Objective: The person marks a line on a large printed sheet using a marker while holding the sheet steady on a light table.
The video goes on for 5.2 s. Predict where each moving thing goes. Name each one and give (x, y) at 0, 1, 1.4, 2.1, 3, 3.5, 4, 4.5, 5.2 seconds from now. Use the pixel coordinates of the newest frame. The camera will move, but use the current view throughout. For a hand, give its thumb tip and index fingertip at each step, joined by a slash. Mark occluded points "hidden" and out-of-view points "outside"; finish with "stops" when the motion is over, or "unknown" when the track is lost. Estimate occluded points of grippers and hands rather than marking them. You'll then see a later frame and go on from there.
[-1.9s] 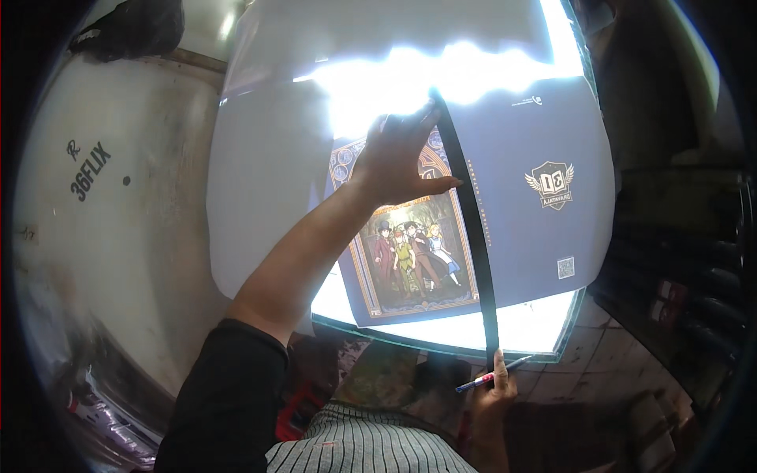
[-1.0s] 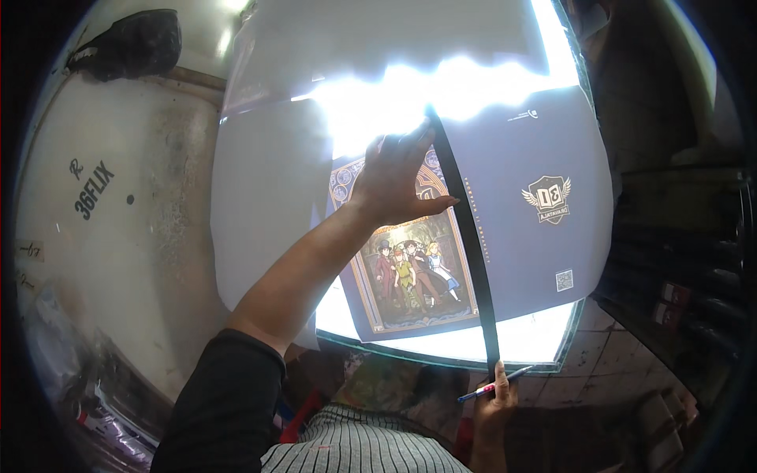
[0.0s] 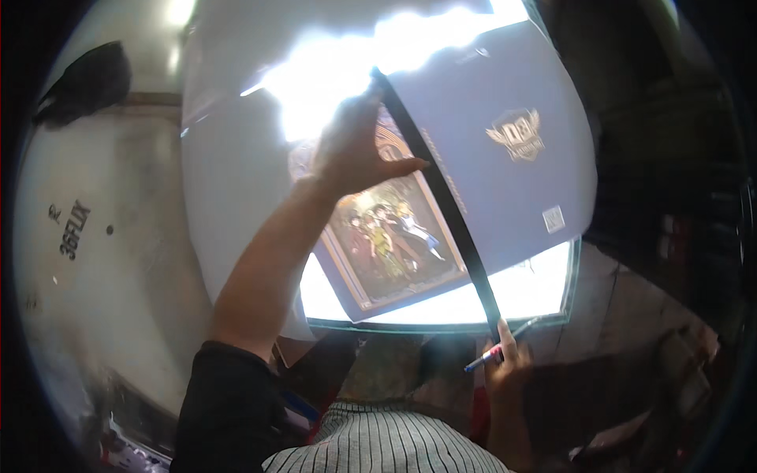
long dark ruler: (446, 203) (449, 219) (448, 218) (443, 215) (448, 218) (448, 217) (447, 208) (450, 210) (457, 223)
blue and red marker: (498, 348) (496, 347) (497, 347) (496, 347) (497, 348) (497, 346) (497, 347) (500, 347) (527, 365)
right hand: (489, 343)/(501, 319) (487, 345)/(499, 317) (486, 344)/(499, 316) (487, 344)/(499, 316) (487, 345)/(499, 319) (486, 343)/(498, 317) (491, 344)/(499, 319) (493, 344)/(500, 319) (516, 341)/(548, 325)

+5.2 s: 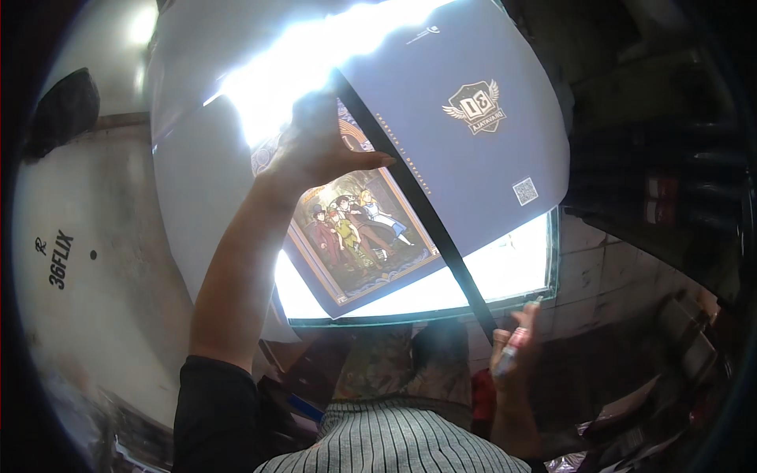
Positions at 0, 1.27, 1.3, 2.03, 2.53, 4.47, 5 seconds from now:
long dark ruler: (421, 206) (407, 190) (413, 190) (404, 154) (430, 150) (399, 147) (392, 141)
blue and red marker: (515, 345) (447, 146) (464, 173) (487, 275) (494, 276) (496, 252) (475, 268)
large blue printed cover sheet: (405, 163) (405, 163) (405, 163) (390, 149) outside (259, 0) (259, 0)
large blue printed cover sheet: (203, 201) (203, 201) (203, 201) (203, 201) (203, 201) (318, 210) (331, 200)
left hand: (390, 162)/(336, 77) (395, 162)/(339, 82) (391, 162)/(333, 82) (342, 133)/(317, 103) outside (343, 112)/(315, 86) (348, 92)/(323, 58)
right hand: (501, 322)/(532, 302) (416, 144)/(419, 144) (427, 168)/(431, 168) (452, 265)/(498, 235) (467, 263)/(503, 234) (476, 255)/(488, 236) (466, 262)/(466, 240)

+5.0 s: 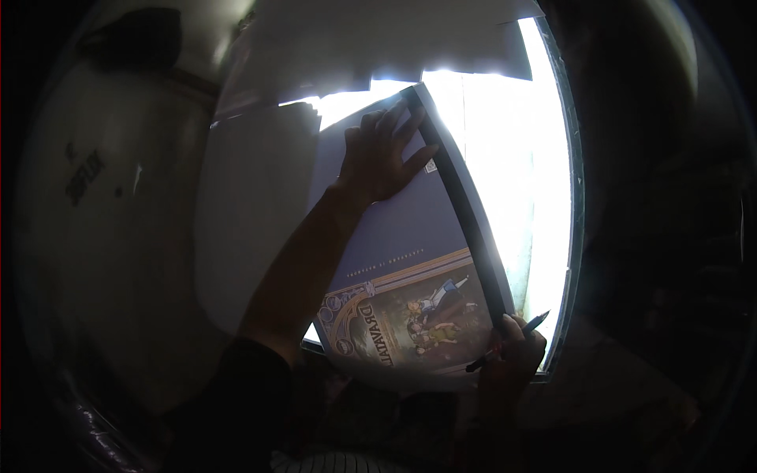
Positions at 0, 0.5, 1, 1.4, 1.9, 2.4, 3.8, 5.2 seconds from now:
long dark ruler: (465, 210) (452, 213) (456, 210) (456, 210) (463, 219) (471, 257) (469, 258) (455, 208)
blue and red marker: (507, 343) (504, 344) (505, 344) (505, 343) (509, 350) (524, 386) (524, 384) (423, 83)
left hand: (434, 152)/(416, 110) (418, 154)/(393, 110) (419, 155)/(396, 110) (420, 155)/(396, 109) (430, 164)/(407, 111) (412, 148)/(396, 98) (413, 152)/(394, 97) (437, 174)/(391, 103)
right hand: (499, 336)/(507, 316) (496, 335)/(499, 320) (496, 334)/(499, 323) (497, 334)/(499, 323) (497, 341)/(503, 329) (505, 374)/(516, 367) (502, 375)/(514, 369) (400, 76)/(407, 77)

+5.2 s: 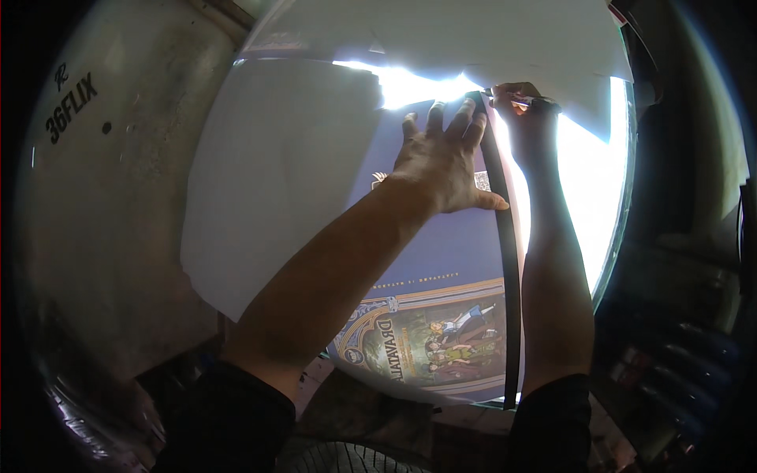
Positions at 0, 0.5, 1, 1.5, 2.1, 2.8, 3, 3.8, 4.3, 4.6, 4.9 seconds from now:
long dark ruler: (507, 242) (498, 258) (500, 274) (583, 274) (501, 292) (497, 286) (496, 285) (499, 305) (497, 305) (502, 307) (504, 305)
blue and red marker: (516, 103) (549, 368) (542, 392) (548, 412) (522, 416) (519, 415) (518, 414) (508, 424) (509, 424) (530, 424) (549, 418)
large blue printed cover sheet: (420, 272) (420, 272) (422, 274) (475, 241) (498, 257) stops
left hand: (501, 202)/(476, 108) (487, 181)/(465, 85) (462, 236)/(433, 174) (480, 318)/(528, 274) (471, 213)/(468, 178) (478, 218)/(468, 171) (476, 217)/(465, 170) (490, 248)/(479, 167) (490, 255)/(475, 165) (496, 263)/(478, 165) (488, 262)/(489, 173)
right hand: (498, 86)/(500, 87) (530, 348)/(535, 347) (507, 377)/(557, 365) (547, 395)/(558, 388) (510, 403)/(527, 396) (506, 405)/(523, 396) (505, 405)/(520, 395) (499, 415)/(506, 408) (500, 415)/(506, 408) (519, 415)/(534, 407) (539, 408)/(558, 394)

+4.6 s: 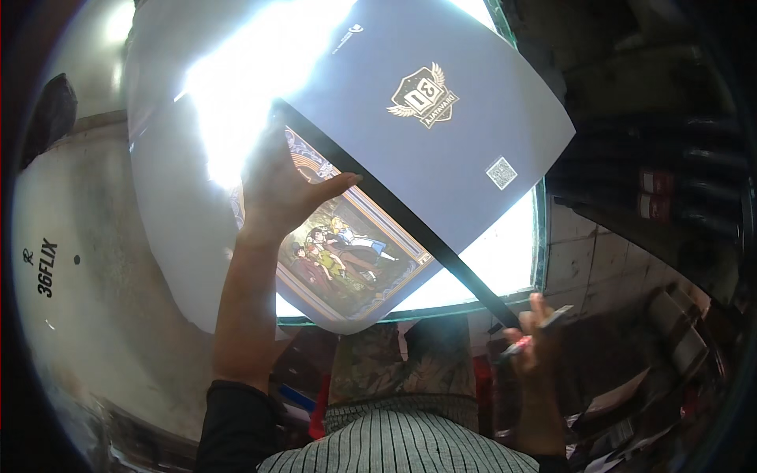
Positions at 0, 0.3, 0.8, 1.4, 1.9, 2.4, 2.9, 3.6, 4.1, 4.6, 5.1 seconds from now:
blue and red marker: (535, 332) (548, 321) (509, 323) (559, 295) (342, 52) (473, 203) (519, 326) stops
right hand: (520, 323)/(527, 311) (530, 312)/(547, 286) (494, 318)/(491, 312) (526, 292)/(534, 274) (304, 79)/(303, 73) (431, 205)/(431, 195) (504, 325)/(508, 308) (505, 325)/(501, 300) stops

